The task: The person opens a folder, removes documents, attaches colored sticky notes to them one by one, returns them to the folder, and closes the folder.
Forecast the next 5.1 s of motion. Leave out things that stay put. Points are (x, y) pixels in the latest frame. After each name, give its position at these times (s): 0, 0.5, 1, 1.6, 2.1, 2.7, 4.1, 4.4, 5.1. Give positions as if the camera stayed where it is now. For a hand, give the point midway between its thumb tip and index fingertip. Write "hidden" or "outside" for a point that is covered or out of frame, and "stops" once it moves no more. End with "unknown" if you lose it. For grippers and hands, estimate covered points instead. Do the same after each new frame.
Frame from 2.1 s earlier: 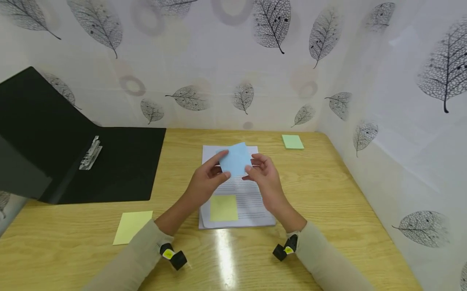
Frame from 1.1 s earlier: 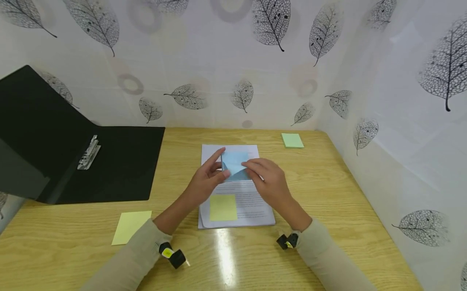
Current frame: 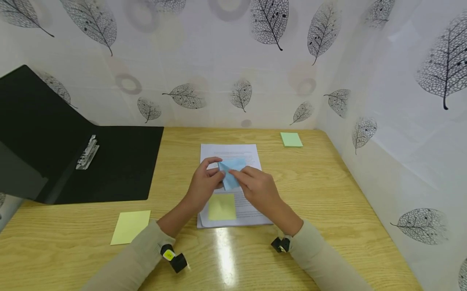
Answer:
blue sticky note pad: (230, 176) (224, 172) (221, 168) (181, 182) (100, 216) (82, 229) stops
single blue sticky note: (235, 168) (235, 162) (240, 157) (256, 160) (261, 161) (261, 163) (235, 170) (236, 169) (247, 175)
left hand: (222, 165) (216, 162) (210, 160) (168, 177) (84, 205) (63, 215) (229, 165) (226, 164) (236, 166)
right hand: (232, 175) (238, 171) (248, 163) (266, 162) (272, 164) (272, 165) (238, 186) (239, 177) (255, 166)

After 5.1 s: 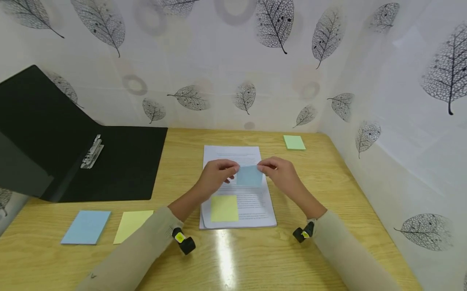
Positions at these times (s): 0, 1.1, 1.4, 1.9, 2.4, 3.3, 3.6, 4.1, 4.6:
single blue sticky note: (250, 176) (252, 184) (252, 184) (252, 186) (253, 185) (252, 185) (252, 185) (252, 184) hidden
top page of stapled white document: (236, 188) (236, 188) (236, 188) (236, 188) (236, 188) (236, 188) (235, 185) (233, 181) (218, 163)
left hand: (239, 168) (242, 175) (241, 176) (243, 174) (240, 174) (242, 219) (240, 225) (236, 204) (203, 174)

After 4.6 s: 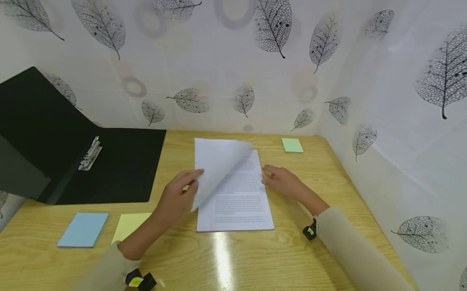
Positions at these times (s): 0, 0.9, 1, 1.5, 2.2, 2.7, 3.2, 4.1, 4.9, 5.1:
top page of stapled white document: (217, 165) (149, 163) (150, 163) stops
green sticky note pad: (293, 145) (293, 145) (293, 145) (293, 145) (293, 145) (290, 145) (288, 144) (275, 162) (241, 187) (240, 184)
left hand: (201, 177) (111, 173) (111, 175) (138, 174) (211, 213) (210, 214) (211, 213) (214, 198) (236, 190) (234, 188)
right hand: (262, 174) (257, 189) unknown

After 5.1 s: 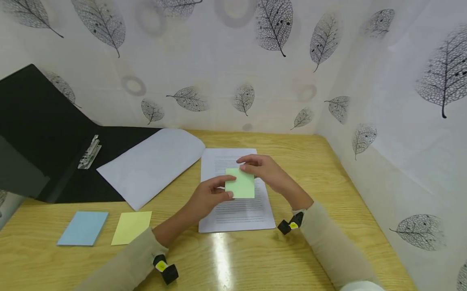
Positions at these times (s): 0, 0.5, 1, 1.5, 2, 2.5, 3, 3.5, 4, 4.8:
green sticky note pad: (240, 183) (234, 176) (228, 185) (236, 178) (232, 179) (225, 175) (229, 176) (227, 180) (227, 181) (220, 175)
left hand: (234, 187) (224, 172) (221, 166) (227, 174) (225, 173) (220, 168) (216, 163) (218, 171) (219, 172) (211, 167)
right hand: (238, 165) (241, 171) (234, 173) (239, 165) (239, 165) (235, 179) (236, 175) (228, 182) (228, 181) (237, 170)

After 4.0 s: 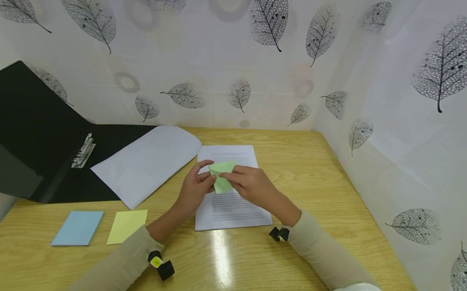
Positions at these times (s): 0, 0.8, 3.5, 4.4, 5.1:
green sticky note pad: (223, 179) (215, 173) (36, 229) (26, 231) (26, 231)
single green sticky note: (224, 170) (229, 162) (256, 165) (238, 181) (233, 190)
left hand: (215, 169) (207, 165) (17, 205) (225, 174) (222, 179)
right hand: (224, 179) (233, 167) (265, 166) (242, 185) (242, 181)

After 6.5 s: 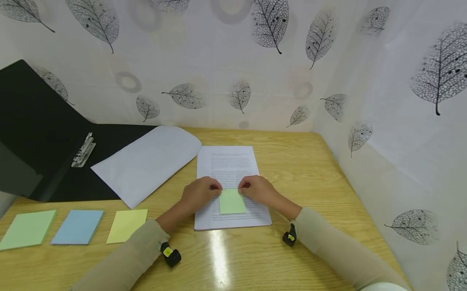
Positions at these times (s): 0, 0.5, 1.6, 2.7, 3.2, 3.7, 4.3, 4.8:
top page of stapled white document: (147, 163) (147, 163) (147, 163) (147, 164) (147, 163) (146, 164) (154, 163) (190, 162)
left hand: (221, 192) (220, 190) (215, 183) (98, 163) (98, 164) (99, 157) (113, 150) (163, 158)
right hand: (239, 192) (238, 189) (246, 179) (252, 175) stops

